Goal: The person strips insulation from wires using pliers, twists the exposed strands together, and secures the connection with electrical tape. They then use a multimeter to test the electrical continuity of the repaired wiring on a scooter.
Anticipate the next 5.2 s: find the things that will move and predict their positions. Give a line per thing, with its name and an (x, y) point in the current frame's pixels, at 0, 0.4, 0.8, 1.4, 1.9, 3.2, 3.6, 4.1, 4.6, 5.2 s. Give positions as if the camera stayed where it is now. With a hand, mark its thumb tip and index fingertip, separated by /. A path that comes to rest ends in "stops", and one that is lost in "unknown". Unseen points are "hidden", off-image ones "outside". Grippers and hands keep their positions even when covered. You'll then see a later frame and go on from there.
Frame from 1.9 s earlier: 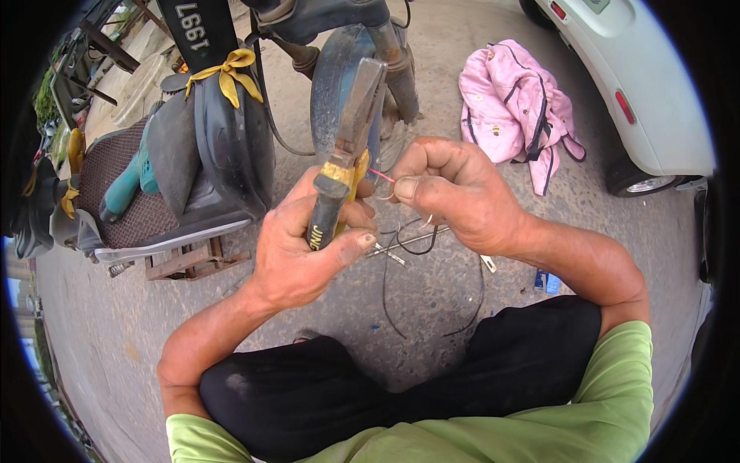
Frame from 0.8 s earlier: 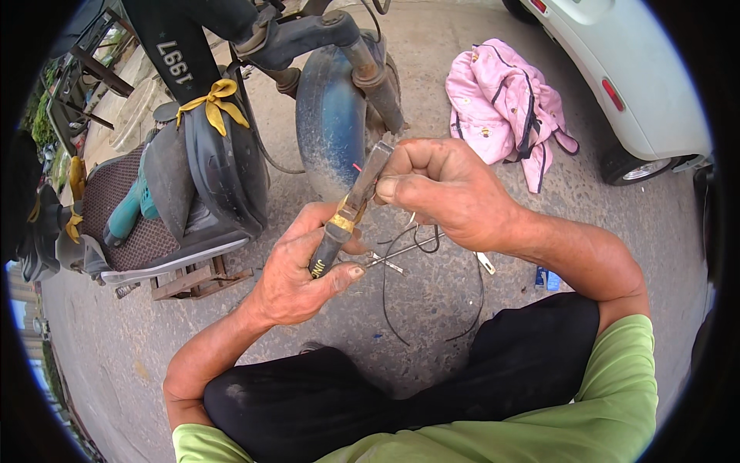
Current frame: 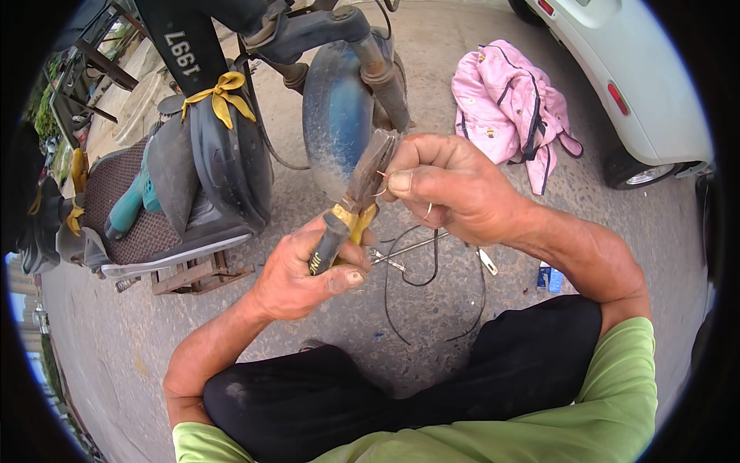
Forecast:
yellow-handled pliers: (350, 212) (282, 174) (336, 284) (335, 314) stops
black cable with red and white wires: (436, 231) (446, 230) (441, 221) (439, 229) (438, 231) (419, 226) (440, 247) (380, 192) (463, 221) (452, 232)
left hand: (362, 278)/(364, 268) (310, 240)/(325, 234) (331, 312)/(328, 302) (360, 225)/(375, 187) (377, 218)/(387, 193) (352, 176)/(351, 180) (366, 215)/(378, 187) (358, 178)/(361, 198) (365, 165)/(367, 196) (369, 198)/(371, 183)
right hand: (395, 180)/(397, 192) (404, 185)/(403, 193) (402, 190)/(400, 197) (398, 196)/(397, 207) (406, 204)/(404, 210) (404, 207)/(407, 201) (402, 202)/(401, 209) (400, 211)/(399, 205) (404, 210)/(401, 206) (406, 216)/(399, 215)

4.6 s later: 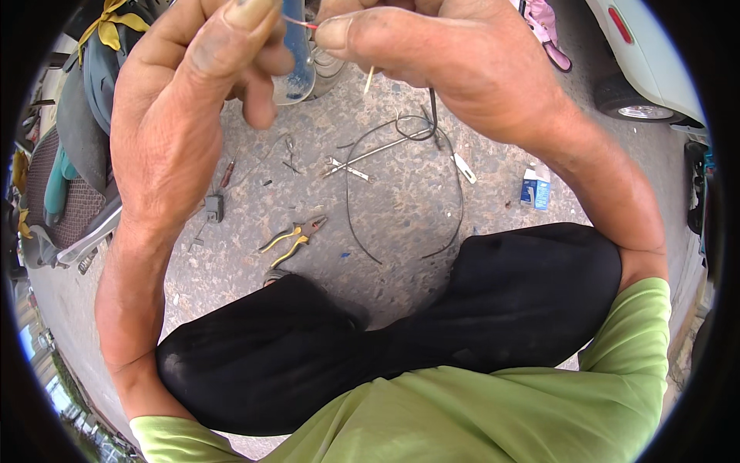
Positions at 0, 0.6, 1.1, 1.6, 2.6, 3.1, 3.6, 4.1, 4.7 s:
black cable with red and white wires: (431, 95) (412, 112) (392, 119) (488, 161) (464, 126) outside outside outside outside
left hand: (245, 20)/(264, 70) (259, 68)/(272, 52) (314, 14)/(309, 78) (369, 109)/(368, 86) (317, 54)/(292, 67) outside outside outside unknown
right hand: (328, 82)/(326, 81) (334, 93)/(326, 96) (397, 83)/(385, 87) (412, 102)/(399, 114) (367, 53)/(364, 65) outside outside unknown

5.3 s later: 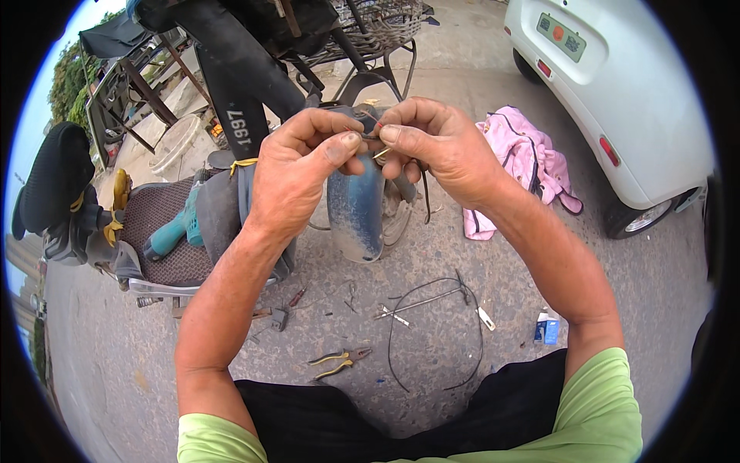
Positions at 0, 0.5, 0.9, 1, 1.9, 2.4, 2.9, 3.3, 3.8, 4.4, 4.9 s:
black cable with red and white wires: (423, 174) (413, 193) (426, 136) (426, 134) (415, 182) (414, 184) (401, 190) (406, 180) (419, 179) (436, 195) (421, 194)
gray scooter cable with red lead: (368, 116) (361, 125) (372, 133) (377, 131) (387, 94) (391, 93) (386, 100) (388, 94) (375, 122) (396, 104) (396, 102)
left hand: (350, 136)/(357, 127) (347, 128)/(354, 124) (360, 135)/(367, 135) (363, 132)/(372, 133) (370, 130)/(371, 123) (374, 138)/(371, 132) (379, 145)/(372, 145) (378, 137)/(373, 135) (366, 133)/(364, 129) (374, 145)/(377, 135) (372, 141)/(372, 126)
right hand: (387, 131)/(379, 132) (396, 123)/(383, 130) (386, 144)/(392, 129) (383, 145)/(388, 131) (393, 119)/(394, 121) (393, 124)/(392, 124) (394, 120)/(400, 126) (393, 114)/(388, 119) (391, 129)/(379, 119) (395, 136)/(400, 152) (389, 147)/(386, 150)

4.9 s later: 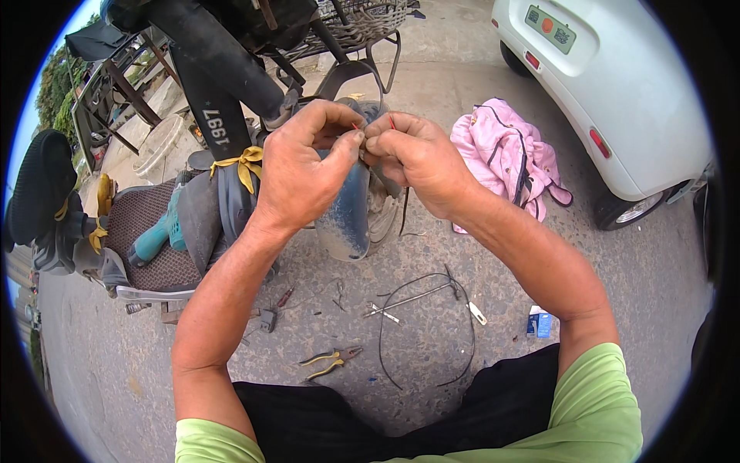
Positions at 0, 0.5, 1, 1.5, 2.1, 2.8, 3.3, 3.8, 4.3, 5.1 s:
black cable with red and white wires: (407, 191) (401, 193) (397, 184) (392, 131) (398, 211) (418, 180) (411, 184) (412, 185) (420, 190) (425, 199)
gray scooter cable with red lead: (379, 95) (371, 96) (367, 94) (367, 96) (353, 106) (358, 108) (362, 103) (363, 101) (370, 102) (347, 103)
left hand: (354, 137)/(354, 121) (353, 130)/(353, 128) (347, 104)/(343, 104) (342, 107)/(343, 98) (344, 140)/(345, 122) (342, 145)/(345, 133) (358, 148)/(351, 129) (353, 142)/(356, 135) (349, 139)/(352, 136) (321, 123)/(329, 119)
right hand: (372, 143)/(369, 145) (369, 144)/(379, 158) (371, 142)/(381, 154) (367, 148)/(364, 152) (360, 162)/(356, 164) (374, 133)/(367, 142) (368, 125)/(365, 131) (367, 128)/(365, 135) (367, 139)/(367, 147) (376, 164)/(379, 169)

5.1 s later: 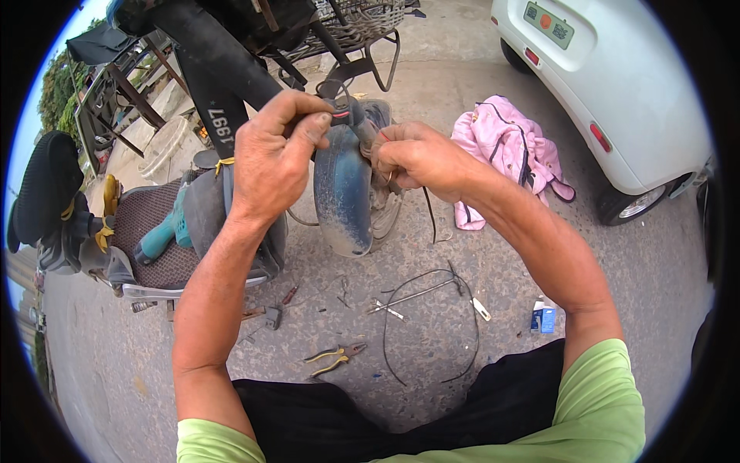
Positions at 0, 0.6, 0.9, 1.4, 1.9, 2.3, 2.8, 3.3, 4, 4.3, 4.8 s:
yellow-handled pliers: (338, 357) (338, 357) (338, 357) (338, 357) (338, 357) (338, 357) (338, 357) (338, 357) (341, 357) (326, 333) (304, 152)
black cable with red and white wires: (425, 192) (396, 115) (405, 152) (410, 169) (378, 112) (374, 104) (432, 149) (408, 162) (426, 161) (417, 161) (415, 157)
gray scooter cable with red lead: (348, 101) (349, 88) (349, 87) (347, 89) (336, 108) (322, 98) hidden hidden hidden (344, 86) (341, 85)
left hand: (323, 120)/(331, 116) (329, 113)/(340, 112) (338, 114)/(351, 115) (343, 122)/(341, 116) (317, 98)/(327, 111) (304, 88)/(318, 98) (455, 318)/(476, 293) (420, 385)/(447, 361) (336, 372)/(333, 350) (313, 344)/(319, 332) (311, 204)/(317, 188)
right hand: (377, 159)/(380, 164) (356, 133)/(358, 103) (362, 98)/(359, 92) (357, 110)/(357, 99) (346, 123)/(338, 104) (341, 109)/(338, 99) (374, 109)/(376, 104) (344, 120)/(345, 117) (362, 124)/(359, 115) (355, 96)/(355, 87) (354, 88)/(353, 85)

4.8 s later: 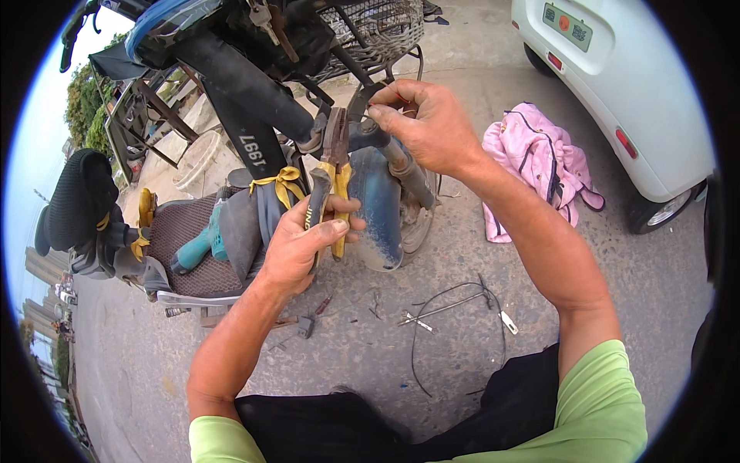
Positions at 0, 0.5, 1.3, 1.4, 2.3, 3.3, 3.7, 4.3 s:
yellow-handled pliers: (333, 176) (326, 175) (334, 171) (337, 172) (318, 148) (324, 131) (320, 129) (306, 126)
black cable with red and white wires: (439, 178) (388, 131) hidden hidden (400, 123) (426, 196) (427, 205) (420, 193)
gray scooter cable with red lead: (365, 109) (356, 113) (352, 130) (354, 131) (367, 112) (365, 154) (358, 160) (362, 124)
left hand: (341, 225)/(347, 208) (340, 217)/(331, 184) (346, 212)/(339, 200) (349, 213)/(339, 206) (344, 196)/(341, 187) (361, 180)/(352, 161) (349, 170)/(342, 154) (341, 162)/(335, 146)
right hand: (378, 112)/(377, 108) (366, 137)/(367, 131) (371, 143)/(368, 138) (373, 144)/(369, 139) (372, 142)/(370, 133) (374, 158)/(362, 145) (365, 164)/(360, 153) (369, 145)/(367, 148)

